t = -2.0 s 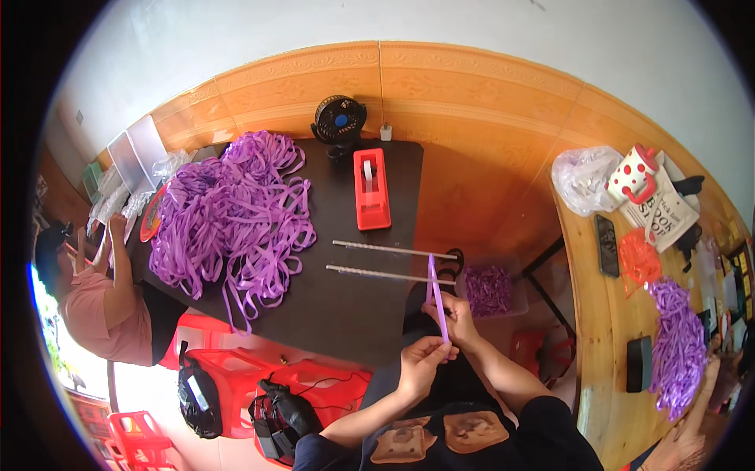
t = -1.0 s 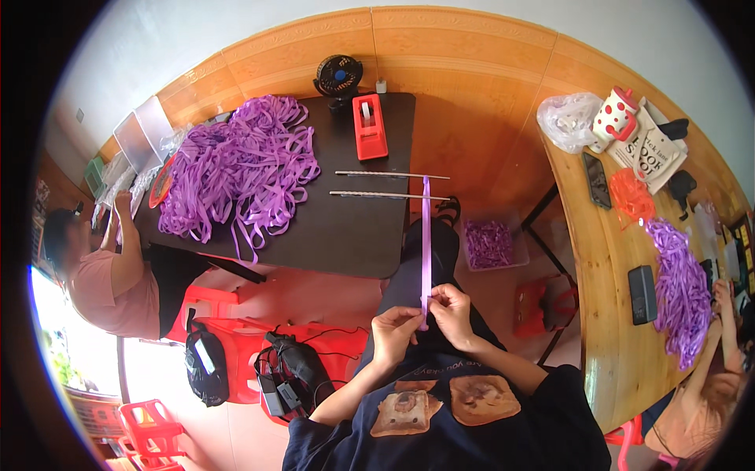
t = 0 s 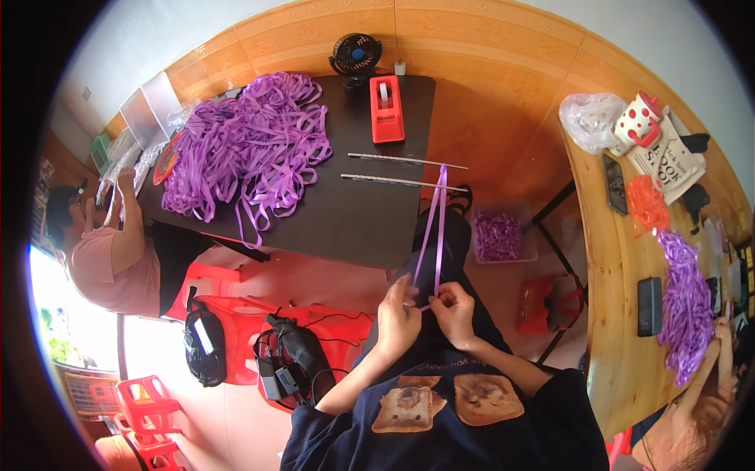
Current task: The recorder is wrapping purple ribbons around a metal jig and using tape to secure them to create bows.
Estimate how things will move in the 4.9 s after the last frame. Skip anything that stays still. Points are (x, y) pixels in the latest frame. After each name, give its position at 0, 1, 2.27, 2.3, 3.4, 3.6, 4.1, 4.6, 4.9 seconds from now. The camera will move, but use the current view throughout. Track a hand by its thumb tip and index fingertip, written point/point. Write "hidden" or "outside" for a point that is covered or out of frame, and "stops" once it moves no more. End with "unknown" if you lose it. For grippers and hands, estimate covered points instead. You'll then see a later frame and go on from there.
purple ribbon loop: (434, 235) (440, 241) (438, 248) (439, 246) (446, 259) (447, 256) (457, 251) (497, 249) (495, 254)
left hand: (409, 305)/(406, 276) (441, 278)/(437, 280) (442, 261)/(443, 254) (442, 257)/(444, 250) (445, 191)/(450, 189) (444, 186)/(449, 184) (460, 188)/(466, 191) (492, 247)/(496, 255) (489, 255)/(495, 255)
right hand: (434, 297)/(438, 295) (427, 318)/(427, 315) (425, 324)/(427, 325) (425, 325)/(428, 324) (445, 315)/(461, 307) (449, 314)/(462, 306) (481, 281)/(484, 273) (507, 245)/(503, 236) (503, 252)/(502, 244)

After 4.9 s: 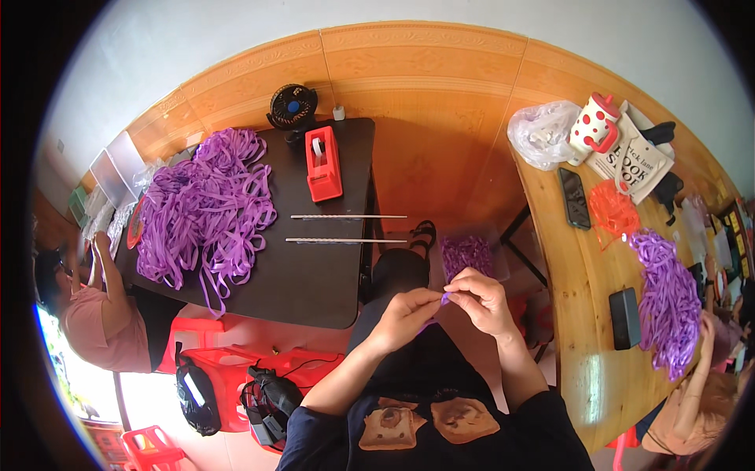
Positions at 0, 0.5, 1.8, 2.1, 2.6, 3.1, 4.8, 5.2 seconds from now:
purple ribbon loop: (444, 300) (433, 313) (424, 327) (427, 328) (432, 319) (422, 254) (385, 282) (383, 290)
left hand: (438, 301)/(445, 300) (432, 316)/(439, 322) (421, 342)/(420, 338) (422, 344)/(418, 342) (424, 329)/(428, 329) (420, 264)/(425, 263) (383, 354)/(393, 348) (373, 353)/(381, 348)
right hand: (452, 297)/(450, 290) (446, 317)/(440, 310) (441, 338)/(434, 334) (439, 341)/(434, 338) (443, 310)/(440, 306) (431, 231)/(427, 225) (384, 339)/(388, 340) (386, 357)/(387, 355)

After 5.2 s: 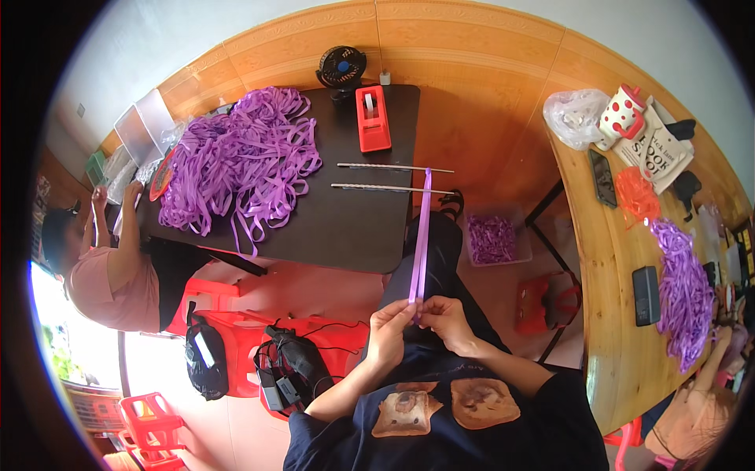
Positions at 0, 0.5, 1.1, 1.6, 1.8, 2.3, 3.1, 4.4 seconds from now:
purple ribbon loop: (422, 245) (424, 251) (427, 249) (427, 240) (427, 242) (426, 237) (430, 224) (437, 203)
left hand: (408, 307)/(416, 303) (419, 290)/(420, 284) (424, 282)/(426, 279) (424, 286)/(425, 282) (424, 287)/(424, 281) (426, 294)/(424, 284) (424, 279)/(433, 270) (433, 197)/(434, 188)
right hand: (418, 316)/(420, 313) (417, 325)/(416, 323) (420, 327)/(415, 322) (451, 279)/(449, 269) (443, 243)/(434, 230) (429, 261)/(426, 250) (436, 241)/(429, 227) (435, 200)/(429, 205)

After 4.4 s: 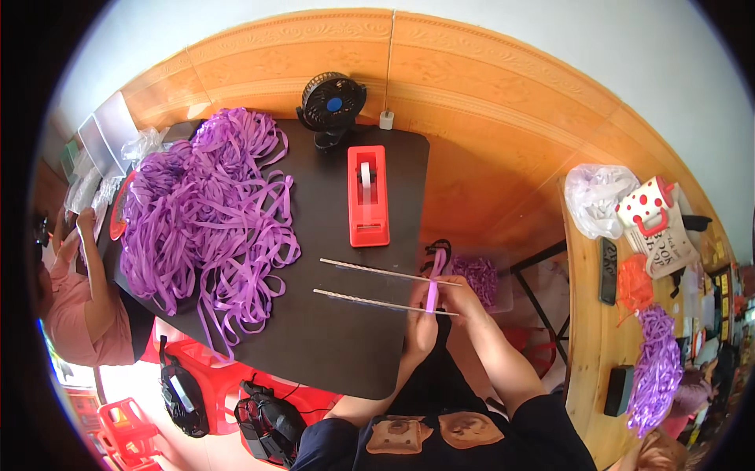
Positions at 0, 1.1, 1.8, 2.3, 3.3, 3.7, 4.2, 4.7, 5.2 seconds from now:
purple ribbon loop: (433, 292) (426, 303) (423, 308) (424, 308) (431, 311) (438, 273) (432, 294) (424, 286) (421, 283)
left hand: (431, 294)/(433, 280) (425, 314)/(433, 310) (420, 351)/(423, 345) (418, 352)/(420, 347) (427, 362)/(429, 346) (437, 316)/(436, 303) (430, 289)/(434, 276) (424, 296)/(429, 287) (422, 297)/(429, 284)
right hand: (430, 282)/(422, 286) (433, 354)/(432, 347) (419, 381)/(414, 365) (441, 356)/(440, 347) (433, 344)/(431, 336) (437, 252)/(446, 257) (431, 277)/(426, 278) (428, 314)/(426, 299) (426, 312)/(422, 305)

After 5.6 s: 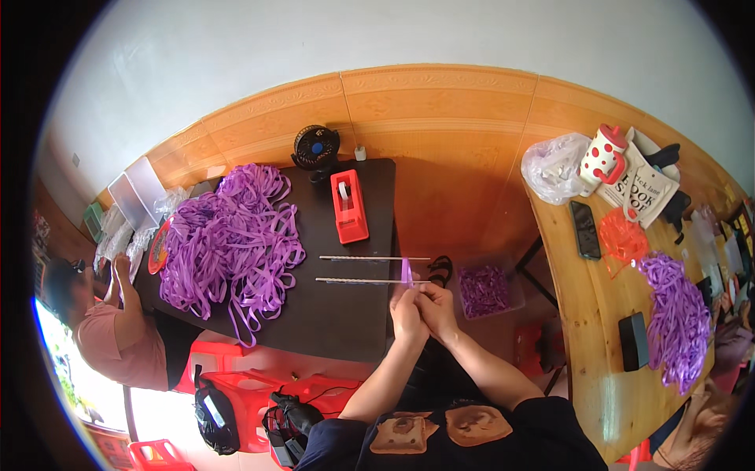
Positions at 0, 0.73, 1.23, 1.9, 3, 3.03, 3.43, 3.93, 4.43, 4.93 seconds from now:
left hand: (411, 286)/(416, 277) (385, 274)/(412, 281) (383, 273)/(417, 282) (389, 270)/(424, 279) (384, 277)/(419, 280) stops
right hand: (414, 294)/(408, 294) (410, 297)/(404, 298) (397, 237)/(396, 236) (354, 206)/(353, 213) (417, 262)/(421, 265) (417, 265)/(421, 268) (416, 275)/(419, 278) (408, 277)/(419, 276) (407, 274)/(422, 268) (416, 275)/(423, 275)

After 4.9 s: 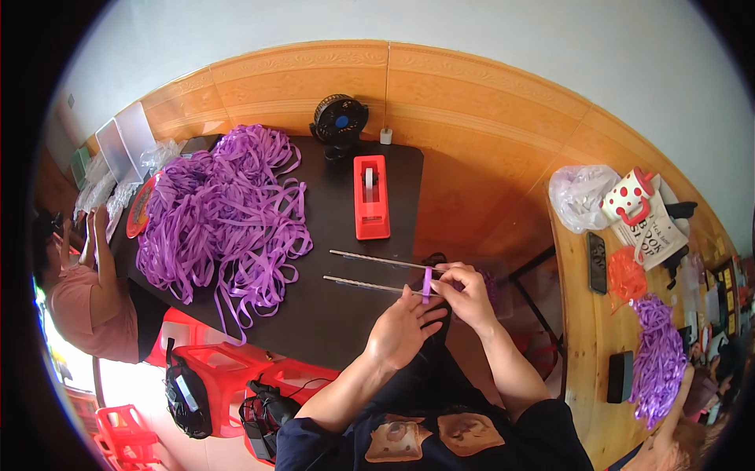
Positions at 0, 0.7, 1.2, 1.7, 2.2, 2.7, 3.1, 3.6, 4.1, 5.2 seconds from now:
right hand: (433, 285)/(440, 285) (445, 286)/(432, 280) (451, 278)/(435, 271) (456, 267)/(422, 258) (443, 281)/(438, 262) (426, 284)/(426, 261) (420, 284)/(418, 261) (435, 282)/(429, 262) (448, 264)/(424, 259) (427, 281)/(417, 252)

